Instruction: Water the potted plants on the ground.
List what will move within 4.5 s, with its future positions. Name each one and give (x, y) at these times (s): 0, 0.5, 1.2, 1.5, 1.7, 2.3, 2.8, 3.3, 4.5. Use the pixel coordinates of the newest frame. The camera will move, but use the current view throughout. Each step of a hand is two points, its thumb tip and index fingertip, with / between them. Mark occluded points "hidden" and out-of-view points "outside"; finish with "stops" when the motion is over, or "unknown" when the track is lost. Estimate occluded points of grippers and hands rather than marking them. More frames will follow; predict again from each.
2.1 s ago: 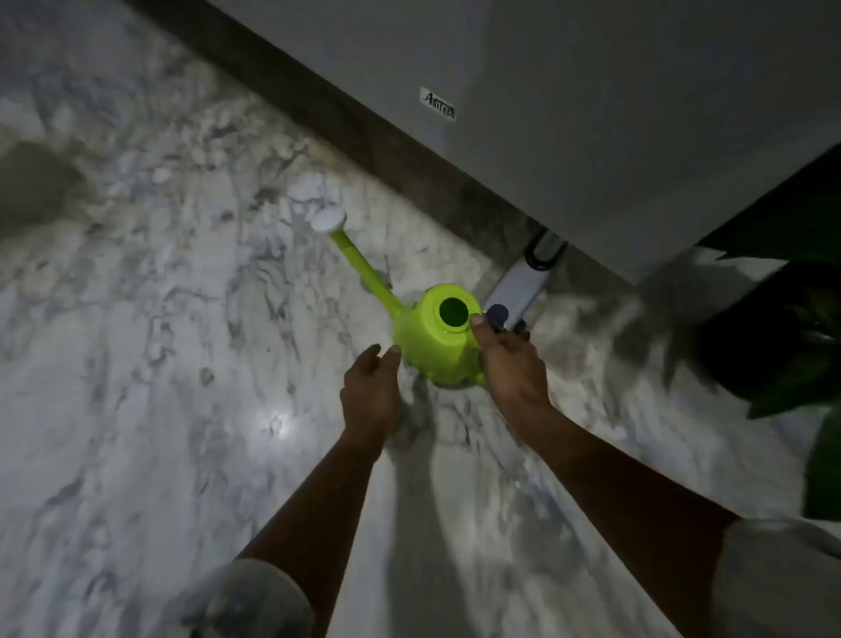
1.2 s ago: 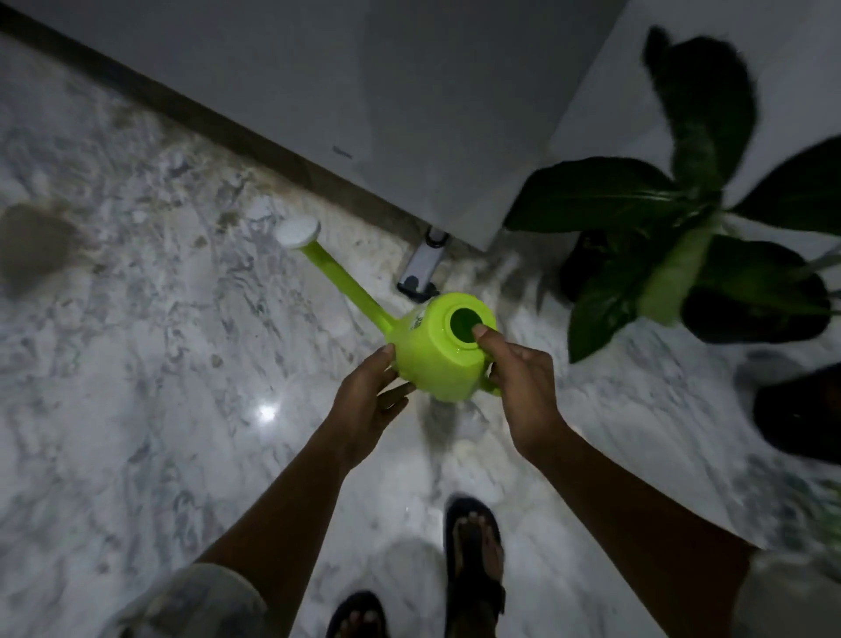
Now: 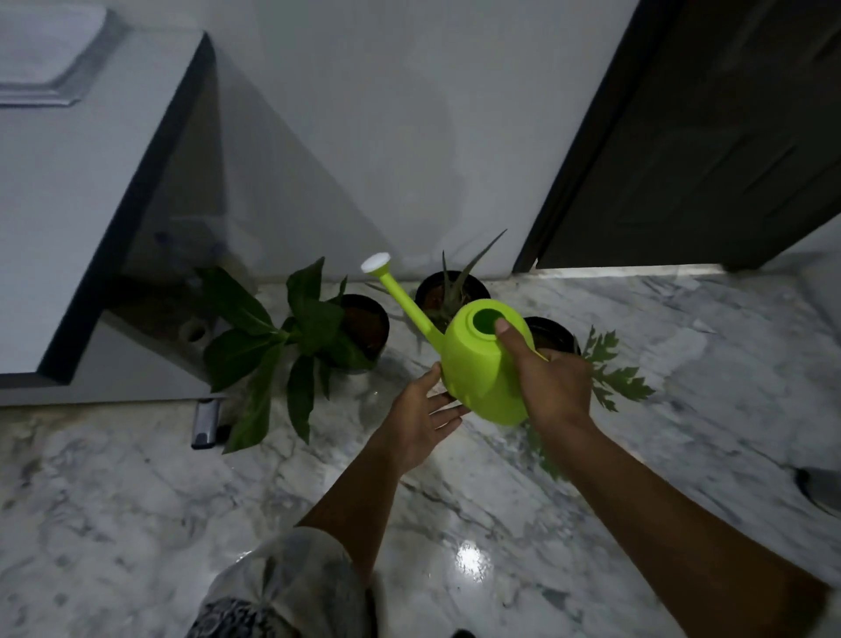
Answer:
green watering can: (484, 360) (443, 348) (451, 348) (445, 331) (428, 316) (422, 306) (421, 306) (462, 309) (560, 297)
left hand: (441, 367)/(450, 367) (412, 364)/(423, 364) (423, 368)/(433, 369) (417, 353)/(429, 351) (401, 334)/(417, 337) (398, 327)/(418, 331) (398, 325)/(418, 331) (427, 318)/(435, 324) (533, 306)/(549, 314)
right hand: (501, 317)/(510, 372) (438, 307)/(457, 343) (444, 301)/(474, 347) (435, 280)/(467, 320) (415, 264)/(448, 304) (401, 250)/(440, 288) (401, 250)/(442, 286) (471, 264)/(489, 305) (565, 244)/(598, 277)

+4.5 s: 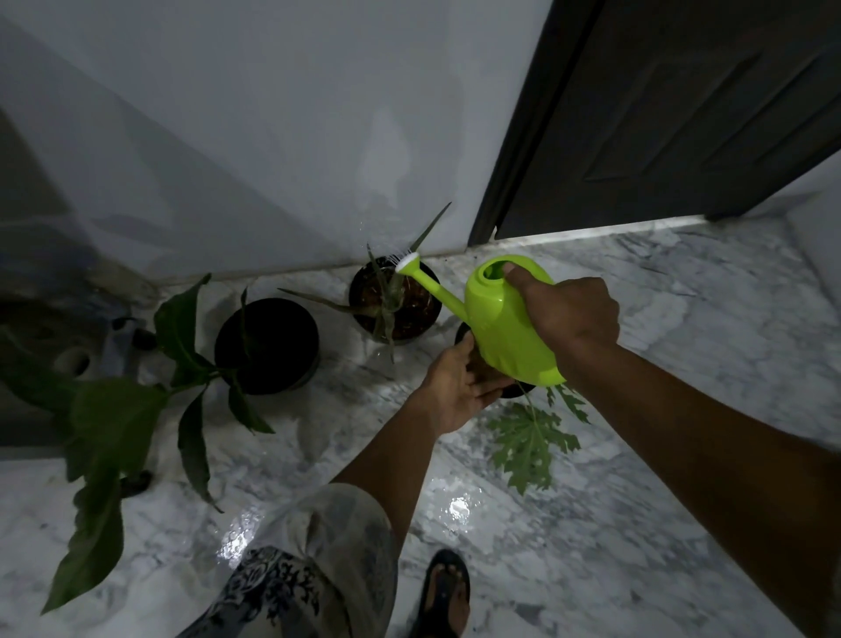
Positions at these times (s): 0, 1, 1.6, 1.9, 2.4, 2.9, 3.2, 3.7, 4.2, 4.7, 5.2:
green watering can: (509, 322) (545, 366) (610, 439) (690, 604) outside (704, 619) (715, 629) (716, 624) outside outside outside
left hand: (475, 333)/(497, 344) (509, 372)/(531, 393) (554, 429)/(567, 436) (621, 562)/(625, 562) (644, 617)/(648, 622) (645, 580)/(647, 583) (652, 587)/(652, 592) (643, 575)/(640, 572) (564, 571)/(580, 573) outside outside
right hand: (510, 254)/(560, 289) (546, 305)/(583, 350) (646, 398)/(656, 465) (764, 571)/outside outside (782, 581)/(767, 636) (792, 592)/outside (807, 603)/outside outside outside outside

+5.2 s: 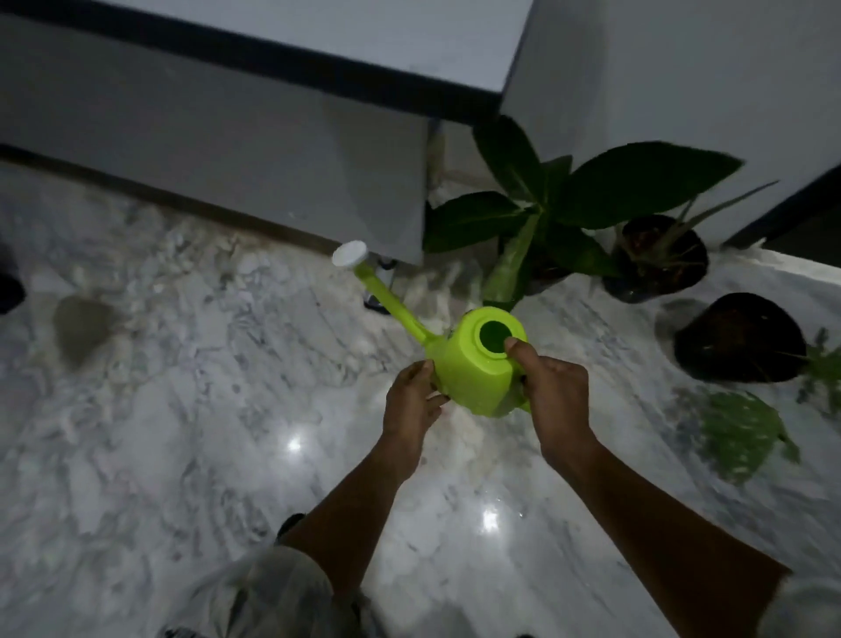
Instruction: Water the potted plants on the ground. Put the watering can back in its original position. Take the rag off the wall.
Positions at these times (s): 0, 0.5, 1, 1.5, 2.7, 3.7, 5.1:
green watering can: (477, 362) (380, 321) (366, 322) (362, 322) hidden hidden (344, 320)
left hand: (429, 364)/(436, 361) (342, 332)/(348, 327) (335, 334)/(340, 329) (328, 332)/(338, 336) unknown
right hand: (507, 341)/(526, 392) (371, 307)/(389, 327) (360, 310)/(374, 328) (356, 306)/(373, 313) unknown

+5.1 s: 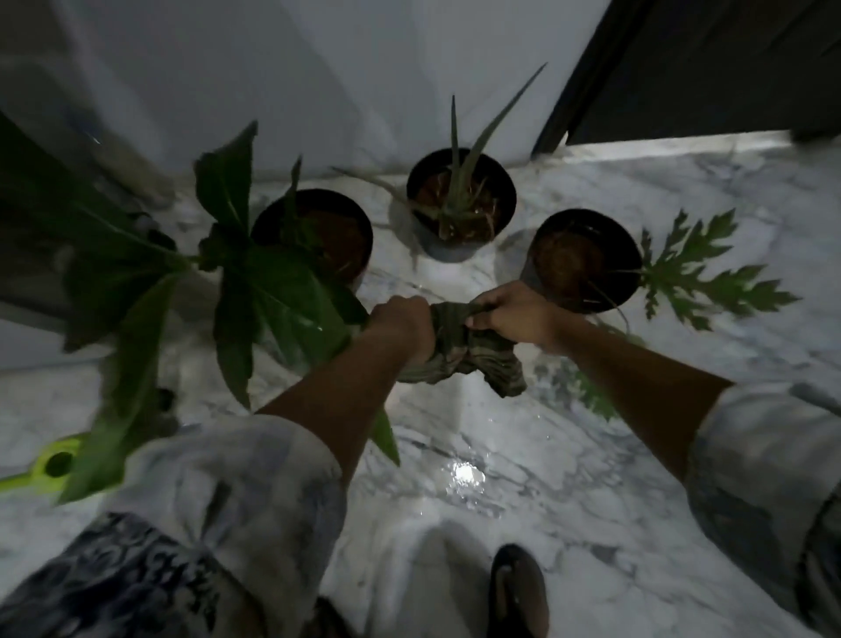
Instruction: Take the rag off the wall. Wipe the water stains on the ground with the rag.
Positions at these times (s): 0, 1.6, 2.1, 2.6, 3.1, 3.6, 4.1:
dark green plaid rag: (463, 345) (281, 384) (215, 340) (207, 349) (239, 406) (333, 372) (390, 323)
left hand: (423, 325)/(417, 316) (277, 391)/(263, 364) (226, 339)/(207, 316) (217, 357)/(193, 337) (258, 422)/(231, 402) (336, 385)/(313, 362) (388, 342)/(370, 317)
right hand: (470, 321)/(466, 322) (286, 387)/(276, 354) unknown

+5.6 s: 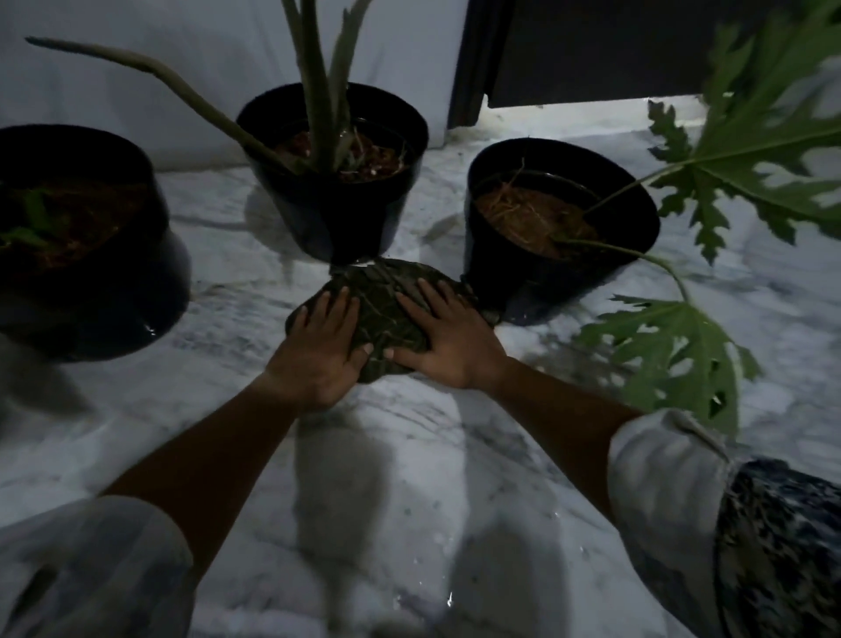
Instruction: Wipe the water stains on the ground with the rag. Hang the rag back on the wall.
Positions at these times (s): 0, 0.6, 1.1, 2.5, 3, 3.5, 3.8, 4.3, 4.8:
dark green plaid rag: (384, 316) (498, 378) (604, 441) outside outside (542, 588) outside hidden hidden
left hand: (369, 343)/(354, 299) (489, 408)/(475, 348) (574, 457)/(576, 399) outside outside outside/(509, 620) (588, 610)/(579, 620) unknown
right hand: (387, 348)/(400, 291) (508, 419)/(522, 351) (601, 463)/(617, 415) outside outside (559, 631)/(543, 567) (655, 557)/(614, 546) unknown

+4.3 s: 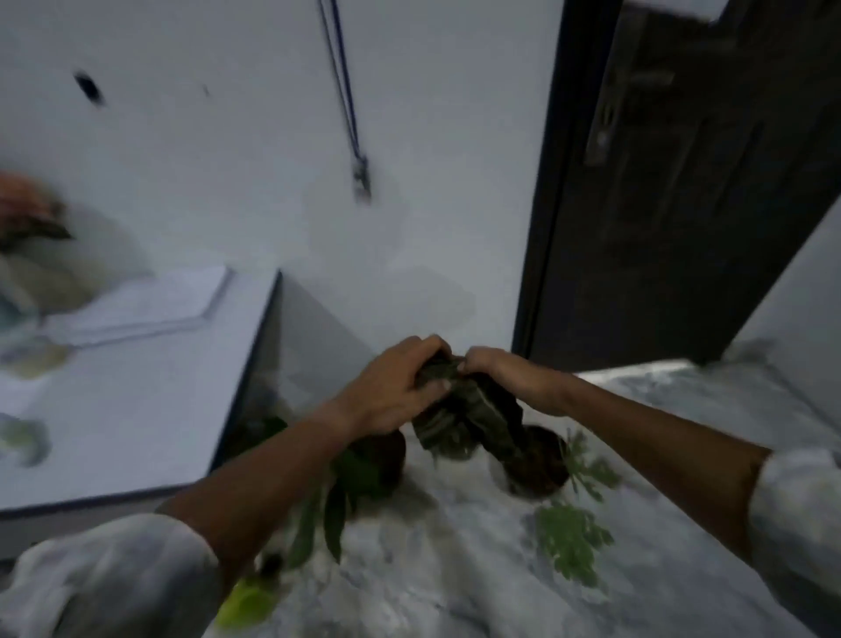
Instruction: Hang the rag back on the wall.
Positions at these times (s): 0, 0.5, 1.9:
dark green plaid rag: (465, 410) (273, 3) outside
left hand: (451, 384)/(450, 367) outside outside
right hand: (456, 375)/(463, 385) outside outside

